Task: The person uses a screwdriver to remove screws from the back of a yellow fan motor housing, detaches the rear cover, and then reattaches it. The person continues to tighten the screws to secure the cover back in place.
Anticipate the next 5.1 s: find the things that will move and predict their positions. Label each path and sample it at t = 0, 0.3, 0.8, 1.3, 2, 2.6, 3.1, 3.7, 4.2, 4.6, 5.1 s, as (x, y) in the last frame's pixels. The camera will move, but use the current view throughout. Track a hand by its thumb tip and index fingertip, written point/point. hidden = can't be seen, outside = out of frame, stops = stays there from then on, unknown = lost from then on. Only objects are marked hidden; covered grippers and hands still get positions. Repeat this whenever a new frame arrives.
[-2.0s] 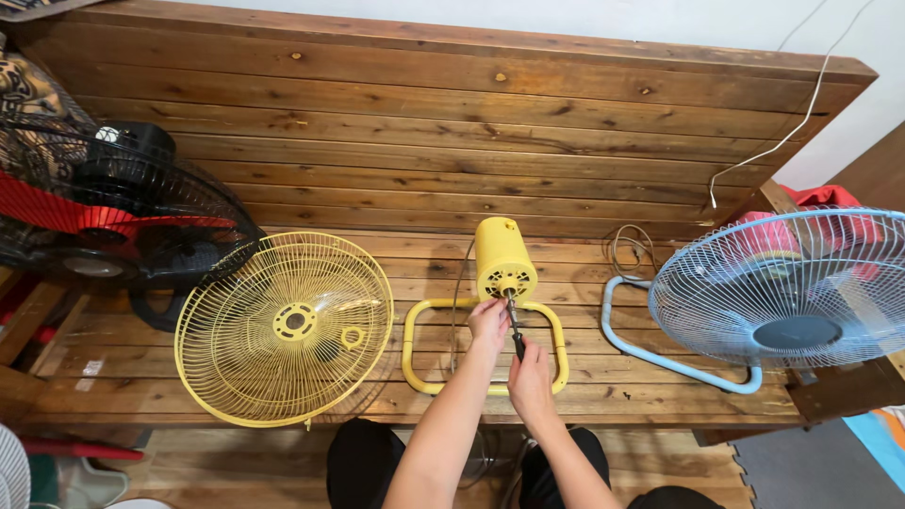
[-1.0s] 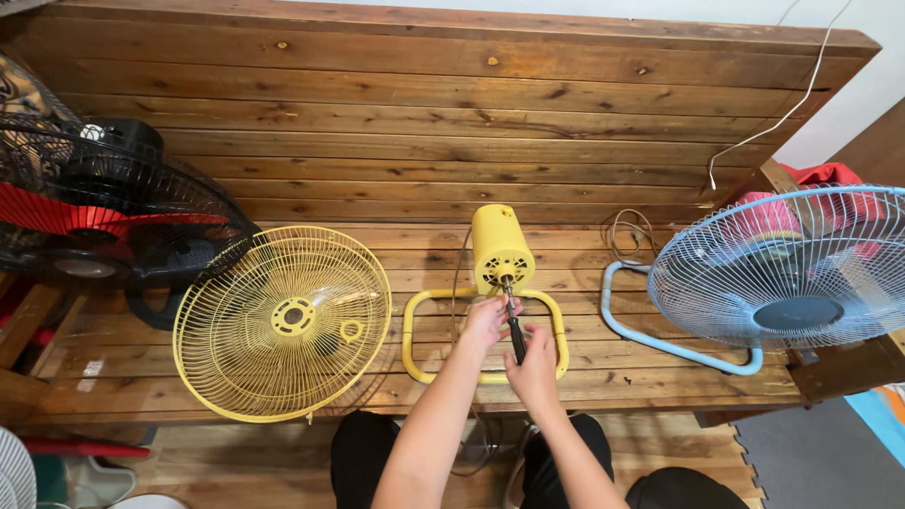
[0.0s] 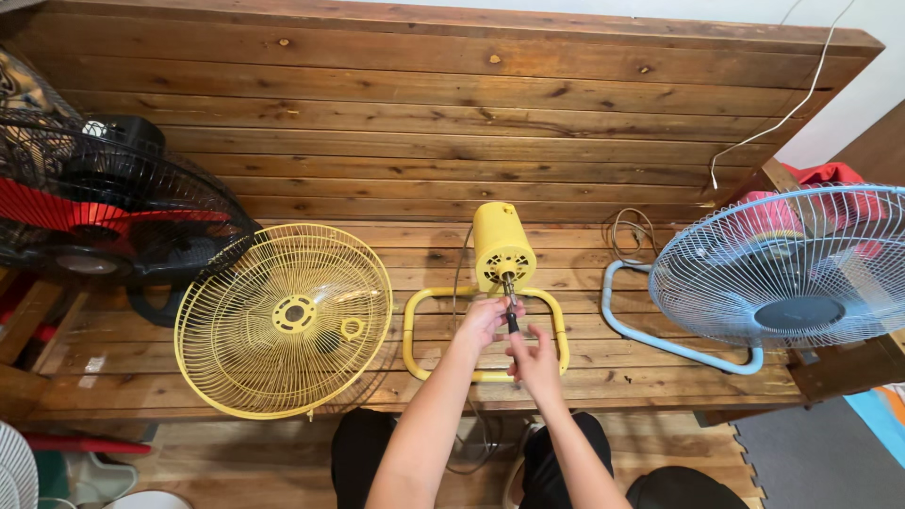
left hand: (507, 301)/(515, 303) (509, 298)/(514, 301) (506, 297)/(518, 299) (508, 297)/(515, 300) (505, 298)/(512, 301) (504, 293)/(512, 298) (502, 295)/(507, 296) (485, 276)/(506, 238) stops

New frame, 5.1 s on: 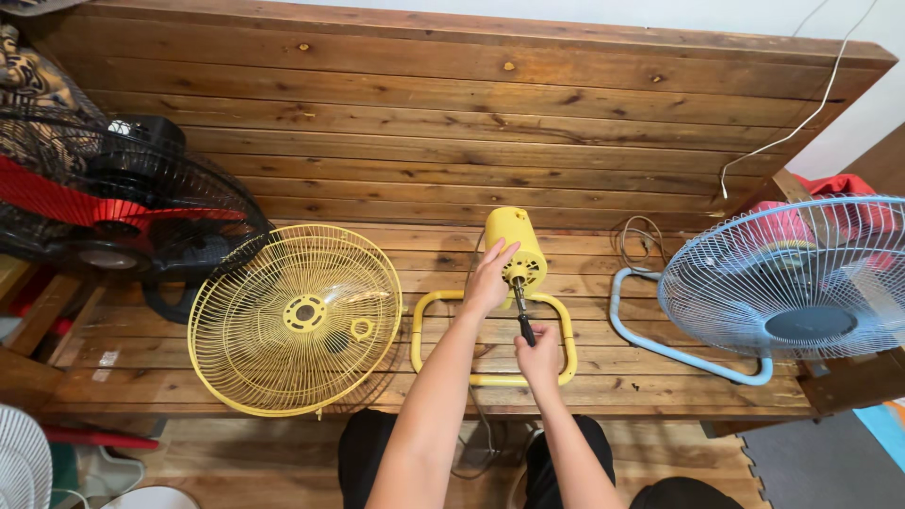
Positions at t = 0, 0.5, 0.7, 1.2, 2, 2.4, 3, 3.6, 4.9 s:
right hand: (519, 334)/(531, 326) (525, 322)/(515, 329) (532, 321)/(525, 329) (522, 333)/(534, 331) (522, 335)/(533, 327) (520, 325)/(520, 332) (522, 332)/(532, 326) (533, 329)/(527, 326) (531, 321)/(520, 323)

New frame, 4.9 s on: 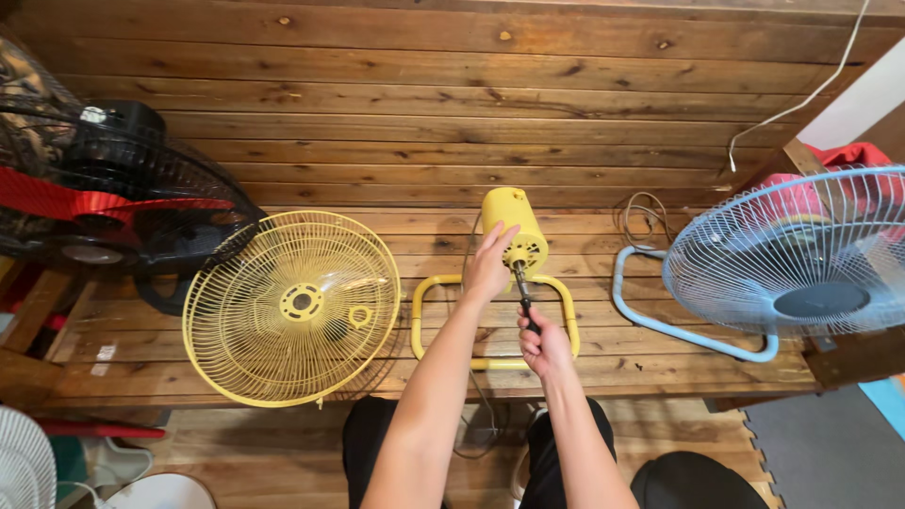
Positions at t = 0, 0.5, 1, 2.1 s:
black-handled screwdriver: (526, 304) (633, 358) (617, 356) (606, 334)
left hand: (494, 270)/(514, 229) (571, 299)/(586, 292) (570, 347)/(581, 343) (566, 322)/(572, 323)
right hand: (534, 308)/(522, 310) (625, 362)/(632, 364) (621, 369)/(624, 360) (586, 342)/(602, 345)

